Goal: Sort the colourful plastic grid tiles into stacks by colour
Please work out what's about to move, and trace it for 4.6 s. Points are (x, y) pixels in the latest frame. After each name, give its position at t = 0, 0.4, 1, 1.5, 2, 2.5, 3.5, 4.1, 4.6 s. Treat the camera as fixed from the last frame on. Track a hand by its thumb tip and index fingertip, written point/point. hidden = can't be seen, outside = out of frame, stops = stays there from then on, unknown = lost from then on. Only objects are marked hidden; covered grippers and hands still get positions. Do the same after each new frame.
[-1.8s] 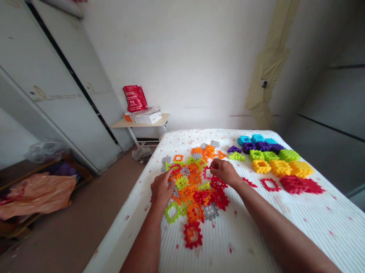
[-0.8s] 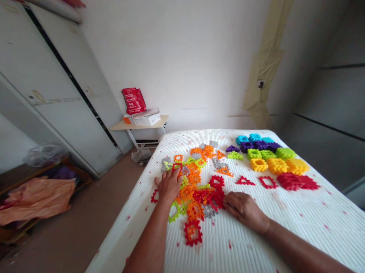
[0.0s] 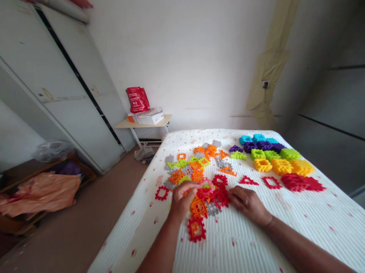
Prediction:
red square frame tile: (162, 193) (162, 193) (159, 188) (210, 195) hidden hidden hidden hidden hidden
red round-hole tile: (206, 187) (222, 212) (222, 212) (222, 212) (221, 214) hidden hidden (240, 228) (238, 235)
red square frame tile: (197, 229) (197, 229) (197, 229) (197, 229) (197, 229) (197, 229) (197, 229) (195, 223) (198, 212)
left hand: (195, 188)/(200, 186) (189, 188)/(196, 181) (163, 191)/(159, 179) (194, 185)/(195, 179) (191, 202)/(192, 190) (191, 198)/(192, 186) (182, 198)/(190, 189) (192, 227)/(190, 202) (199, 216)/(199, 194)
right hand: (231, 195)/(229, 198) (232, 194)/(230, 196) (235, 208)/(233, 210) (240, 212)/(238, 214) (219, 226)/(210, 198) (213, 211)/(209, 199) (205, 227)/(201, 208) (229, 217)/(222, 199) (225, 191)/(220, 182)

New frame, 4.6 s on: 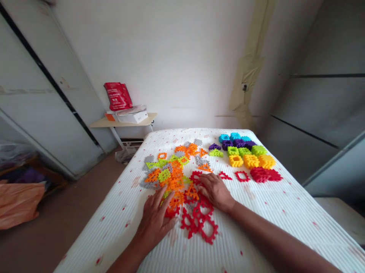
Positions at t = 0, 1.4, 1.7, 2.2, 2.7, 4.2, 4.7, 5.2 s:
red square frame tile: (196, 176) (196, 176) (196, 176) (196, 176) (196, 176) (198, 173) (207, 181) (241, 175)
left hand: (173, 215)/(173, 193) (150, 178)/(146, 169) (150, 178)/(147, 170) (151, 178)/(148, 170) (157, 180)/(157, 172) (194, 175)/(193, 174) (205, 184)/(205, 184) (200, 180)/(199, 180)
right hand: (198, 187)/(195, 180) (242, 178)/(245, 178) (240, 177)/(244, 178) (240, 177)/(244, 178) (235, 178)/(239, 178) (222, 187)/(221, 187) (208, 190)/(205, 176) (243, 177)/(240, 167)

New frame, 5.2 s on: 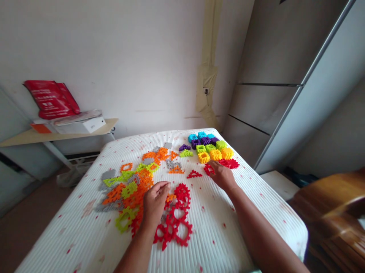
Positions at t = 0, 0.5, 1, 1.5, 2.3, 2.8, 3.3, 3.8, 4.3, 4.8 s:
red grid tile: (182, 192) (182, 192) (182, 192) (182, 192) (180, 191) (181, 189) (208, 168) stops
left hand: (170, 185)/(170, 185) (169, 185)/(169, 185) (169, 185)/(169, 185) (166, 185)/(166, 185) (180, 200)/(180, 181) (174, 194)/(176, 174) (169, 191)/(172, 174) (171, 191)/(175, 178) (181, 197)/(177, 185) (174, 200)/(176, 181)
right hand: (211, 172)/(208, 163) (211, 173)/(207, 165) (211, 173)/(206, 167) (206, 173)/(207, 165) (193, 191)/(186, 180) (186, 195)/(181, 182) (207, 170)/(210, 159) (211, 171)/(214, 165) (206, 172)/(206, 168) (184, 193)/(180, 194)

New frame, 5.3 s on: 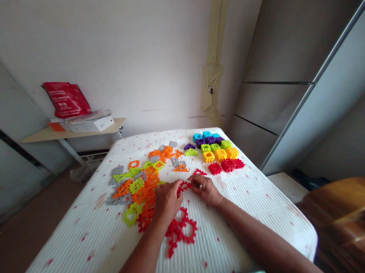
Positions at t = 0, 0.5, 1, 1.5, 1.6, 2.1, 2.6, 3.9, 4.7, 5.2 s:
red triangle tile: (183, 187) (180, 181) (177, 181) (181, 183) (182, 183) (197, 173) (196, 173) hidden (199, 172) (199, 172)
red round-hole tile: hidden hidden hidden hidden hidden hidden hidden (168, 184) (179, 188) (180, 189)
red square frame tile: hidden hidden hidden hidden hidden hidden hidden (167, 185) (178, 189) (178, 189)
left hand: (179, 193)/(183, 181) (177, 185)/(179, 185) (177, 185)/(175, 175) (182, 186)/(179, 187) (182, 186)/(179, 186) (175, 184)/(176, 182) (175, 184)/(176, 182) (165, 181)/(163, 181) (175, 184)/(173, 186) (175, 185)/(173, 186)
right hand: (192, 187)/(189, 182) (194, 182)/(192, 179) (183, 191)/(181, 178) (185, 187)/(182, 179) (186, 185)/(182, 177) (199, 171)/(198, 171) (201, 173)/(200, 174) (183, 190)/(182, 178) (180, 198)/(177, 181) (180, 199)/(177, 183)

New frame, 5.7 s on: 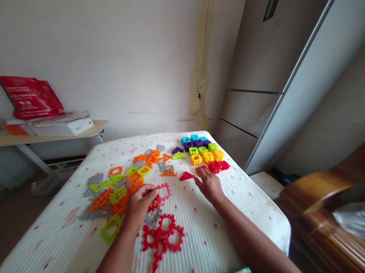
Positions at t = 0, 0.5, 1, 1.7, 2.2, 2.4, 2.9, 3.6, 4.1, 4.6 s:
red round-hole tile: (201, 171) (202, 171) (201, 171) (201, 171) (208, 165) (215, 165) stops
red square frame tile: (163, 192) (162, 192) (162, 193) (162, 193) (163, 192) (163, 192) (163, 192) (164, 192) (170, 192) (189, 184)
left hand: (159, 190)/(157, 190) (160, 190)/(158, 191) (160, 190)/(158, 191) (160, 190)/(158, 191) (160, 190)/(158, 191) (160, 190)/(158, 191) (160, 190)/(158, 190) (160, 189)/(158, 190) (167, 191)/(164, 193) (164, 188)/(161, 188)
right hand: (195, 177)/(195, 171) (202, 176)/(206, 169) (202, 176)/(205, 171) (200, 175)/(205, 170) (207, 169)/(210, 164) (215, 166)/(219, 162) (217, 167)/(220, 164) (211, 167)/(214, 162) (168, 199)/(172, 187) (187, 185)/(189, 175)

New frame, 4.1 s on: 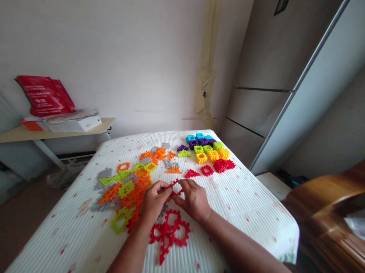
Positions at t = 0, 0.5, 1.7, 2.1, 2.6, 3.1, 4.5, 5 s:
red round-hole tile: (181, 232) (181, 232) (181, 232) (181, 232) (181, 232) (181, 232) (186, 194) (207, 168)
red square frame tile: (177, 188) (195, 182) (205, 171) (205, 169) (206, 169) (206, 169) (206, 169) hidden
red round-hole tile: (173, 219) (173, 219) (173, 219) (173, 219) (173, 219) (173, 219) (175, 196) (175, 196)
left hand: (173, 187)/(170, 189) (170, 184)/(167, 184) (169, 185)/(167, 185) (169, 185)/(167, 186) (169, 186)/(167, 187) (167, 186)/(166, 186) (170, 194)/(173, 190) (179, 203)/(176, 185)
right hand: (174, 195)/(178, 184) (193, 183)/(194, 173) (206, 173)/(210, 170) (205, 172)/(210, 167) (205, 172)/(210, 169) (184, 208)/(179, 202) (185, 201)/(186, 188) (205, 170)/(210, 164)

